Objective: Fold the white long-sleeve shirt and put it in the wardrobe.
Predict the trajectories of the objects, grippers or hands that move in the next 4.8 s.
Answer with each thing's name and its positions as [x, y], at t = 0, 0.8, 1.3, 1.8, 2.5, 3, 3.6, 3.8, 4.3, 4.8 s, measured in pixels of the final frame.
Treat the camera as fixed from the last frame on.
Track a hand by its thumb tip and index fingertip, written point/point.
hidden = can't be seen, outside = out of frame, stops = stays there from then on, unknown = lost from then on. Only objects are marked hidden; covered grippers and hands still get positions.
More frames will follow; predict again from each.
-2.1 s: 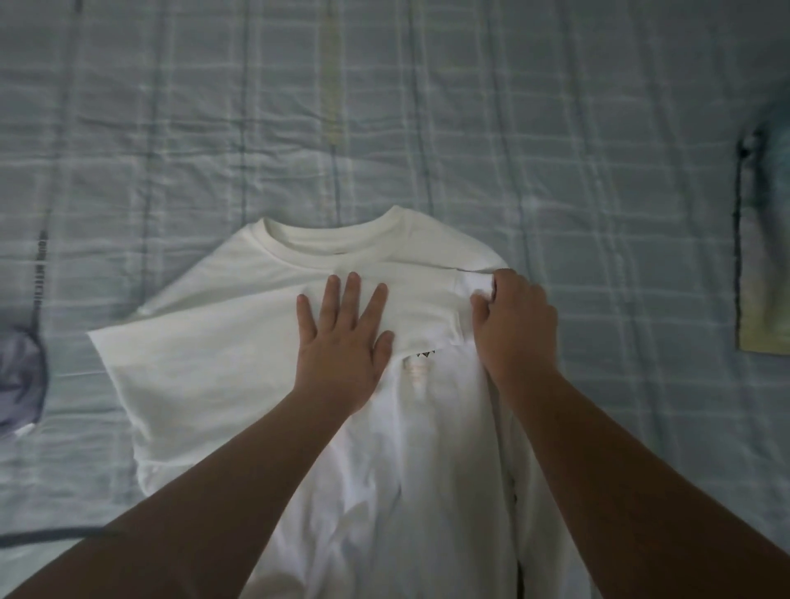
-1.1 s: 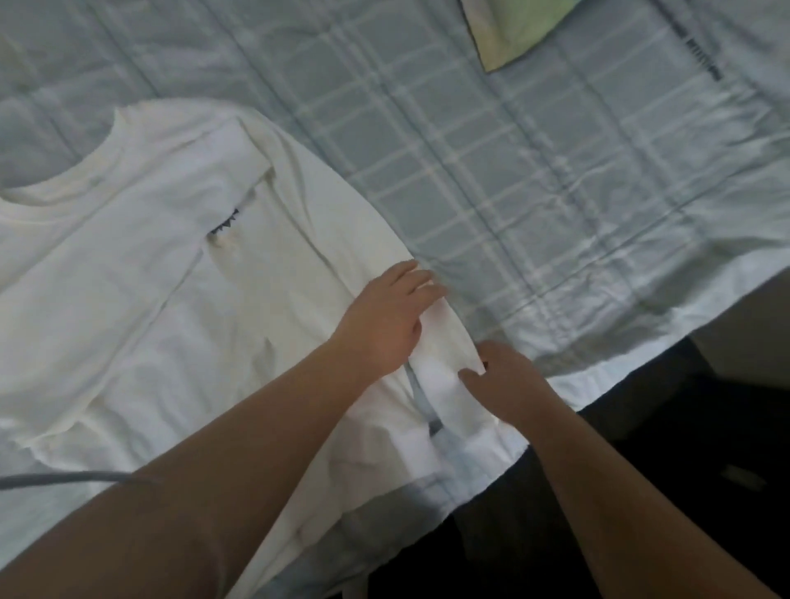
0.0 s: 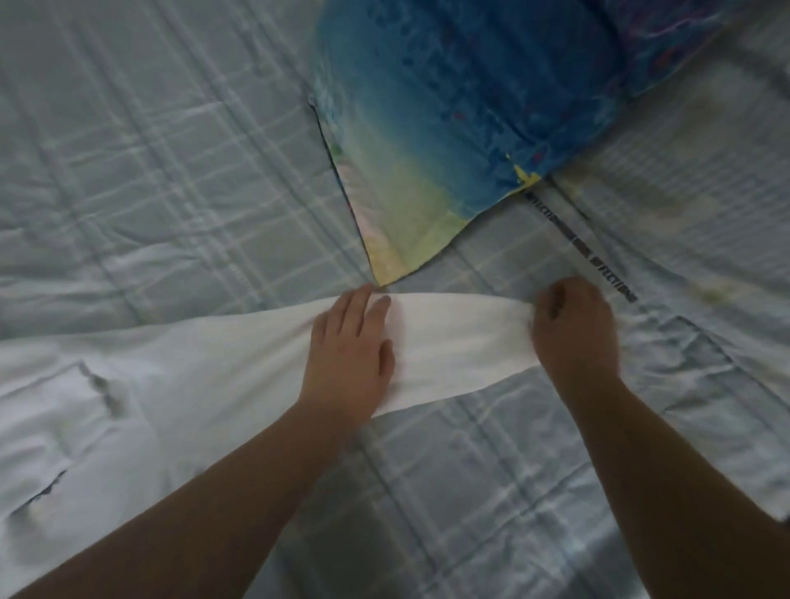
white long-sleeve shirt: [86, 500] [135, 468] [56, 529] outside outside outside outside outside outside outside
left hand: [383, 346]/[379, 304] [409, 354]/[401, 306] [398, 345]/[399, 317] [58, 411]/[91, 400] outside outside outside outside outside outside
right hand: [554, 297]/[554, 299] [577, 286]/[578, 287] [495, 302]/[506, 309] [95, 433]/[121, 371] outside outside outside outside outside outside

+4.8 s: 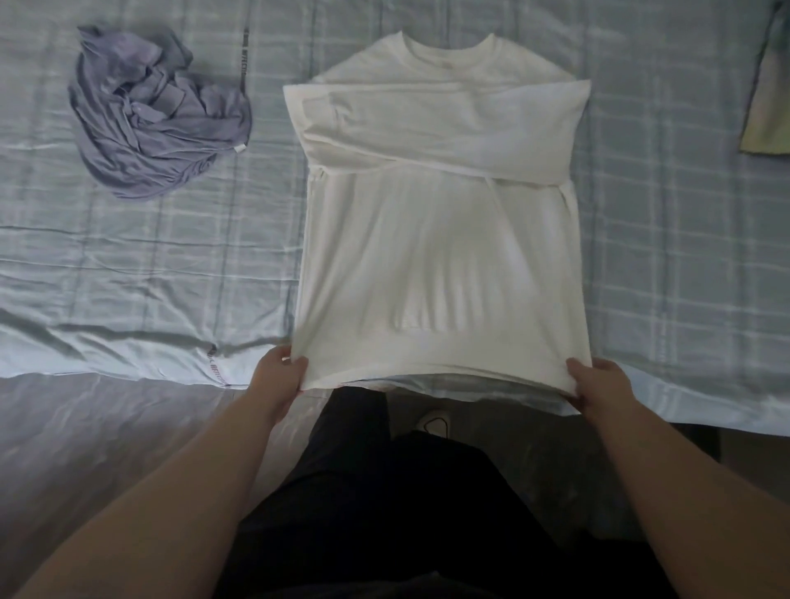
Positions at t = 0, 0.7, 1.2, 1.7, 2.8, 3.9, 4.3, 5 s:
white long-sleeve shirt: [439, 220] [432, 157] [437, 102] [438, 114] [438, 122] [463, 105] [439, 78] [364, 107]
left hand: [302, 363]/[302, 352] [289, 255]/[290, 246] [301, 44]/[312, 45] [338, 30]/[331, 20] [371, 131]/[363, 112] [581, 86]/[565, 78] [477, 19]/outside [295, 91]/[312, 78]
right hand: [565, 360]/[574, 366] [594, 251]/[594, 230] [572, 52]/[573, 49] [549, 37]/[553, 25] [545, 132]/[555, 122] [560, 163]/[564, 165] [486, 103]/[490, 110] [313, 190]/[319, 148]

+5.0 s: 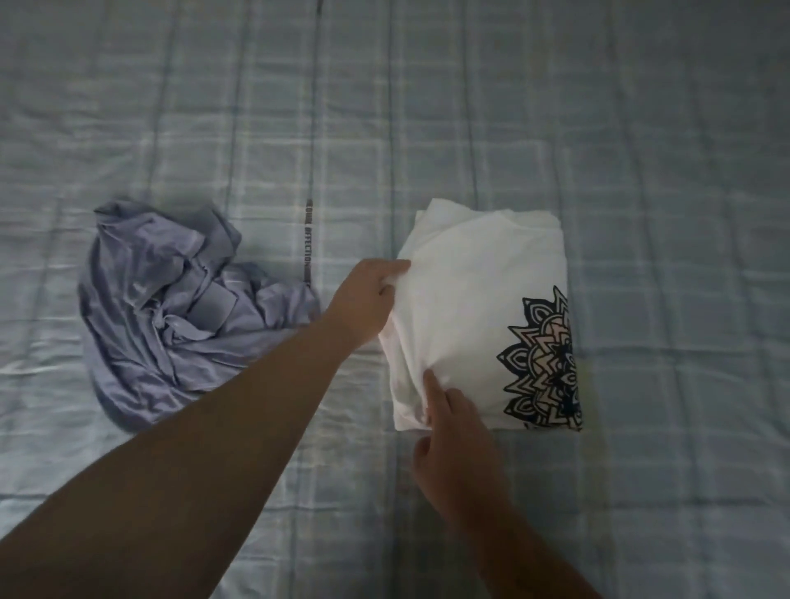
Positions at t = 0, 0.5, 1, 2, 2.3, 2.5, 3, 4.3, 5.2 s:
white long-sleeve shirt: [481, 319] [477, 309] [480, 320] [507, 416] [527, 404] [520, 375] [519, 355] [626, 395] hidden
left hand: [382, 289]/[400, 267] [489, 385]/[491, 332] [472, 430]/[452, 342] [470, 521]/[481, 450] [471, 420]/[457, 391] [433, 309]/[457, 333] [425, 318]/[406, 314] [470, 362]/[483, 373] unknown
right hand: [425, 445]/[424, 374] [531, 353]/[537, 310] [509, 421]/[526, 343] [592, 533]/[556, 456] [615, 430]/[601, 421] [582, 350]/[582, 353] [583, 338]/[582, 340] [741, 309]/[690, 314] unknown

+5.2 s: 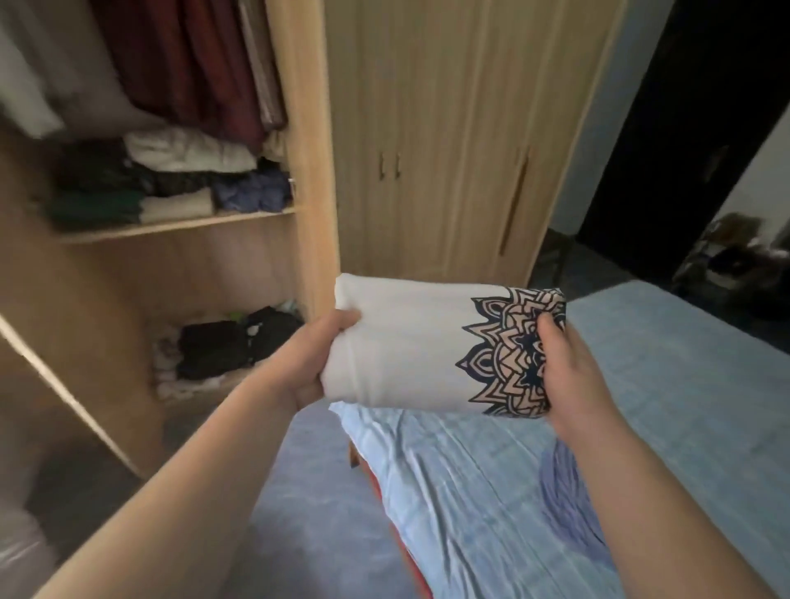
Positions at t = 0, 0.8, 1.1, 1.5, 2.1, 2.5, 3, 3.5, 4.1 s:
white long-sleeve shirt: [442, 347] [223, 200] [200, 173] [164, 170] [158, 172] [164, 185] [163, 186] [154, 175] hidden
left hand: [361, 316]/[372, 322] [150, 186]/[159, 191] [133, 159]/[142, 167] [111, 163]/[120, 171] [123, 167]/[126, 174] [133, 182]/[125, 185] [159, 188]/[159, 185] [165, 177]/[165, 168] [305, 259]/[325, 247]
right hand: [540, 312]/[522, 307] [283, 173]/[276, 180] [249, 151]/[243, 160] [206, 149]/[206, 159] [195, 160]/[199, 171] [192, 170]/[207, 175] [174, 187]/[180, 183] [182, 172]/[188, 165] [312, 273]/[339, 271]

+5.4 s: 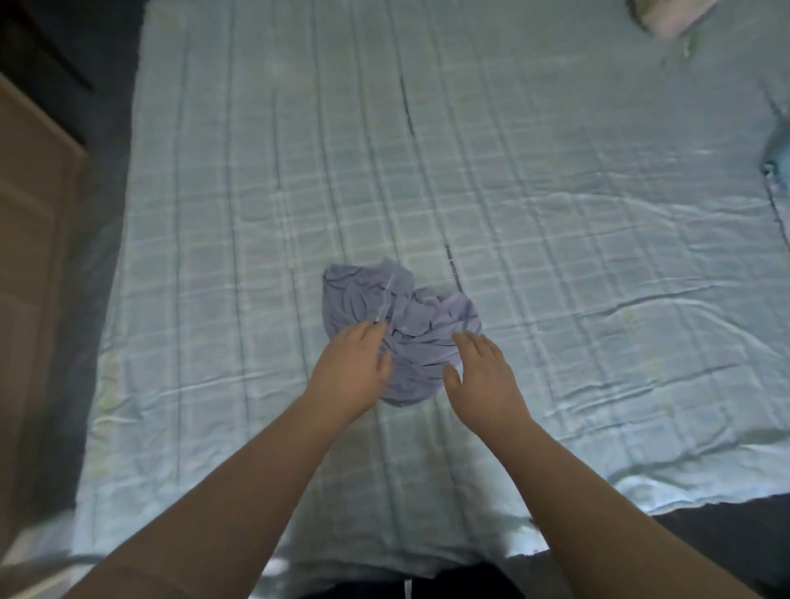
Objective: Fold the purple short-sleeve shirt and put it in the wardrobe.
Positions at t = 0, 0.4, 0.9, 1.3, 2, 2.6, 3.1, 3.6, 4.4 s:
purple short-sleeve polo shirt: [401, 327] [404, 328] [397, 332] [398, 327] [450, 333] [706, 454] outside outside outside
left hand: [383, 354]/[377, 329] [392, 330]/[397, 328] [378, 324]/[381, 308] [361, 325]/[363, 326] [476, 301]/[466, 272] outside unknown
right hand: [450, 369]/[458, 336] [443, 325]/[435, 311] [417, 317]/[415, 309] [427, 305]/[424, 311] [560, 242]/[550, 247] unknown

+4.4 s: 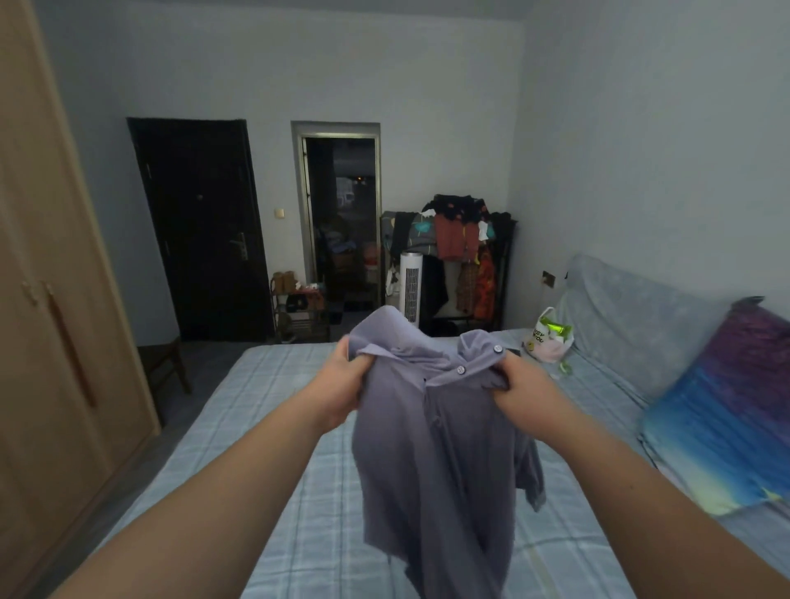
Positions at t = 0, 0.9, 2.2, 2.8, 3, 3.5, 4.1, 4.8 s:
purple short-sleeve polo shirt: [441, 463] [408, 489] outside outside outside [398, 538] [401, 587] [396, 558]
left hand: [381, 347]/[379, 334] [306, 337]/[303, 302] [67, 403]/[71, 406] [54, 453]/[69, 459] [117, 447]/[127, 455] [302, 434]/[301, 441] [336, 495]/[336, 503] [342, 492]/[342, 482]
right hand: [495, 387]/[472, 364] [467, 379]/[456, 359] [362, 369]/[356, 380] [361, 444]/[375, 458] [401, 434]/[429, 441] [449, 416]/[465, 422] [432, 487]/[442, 492] [436, 476]/[431, 468]

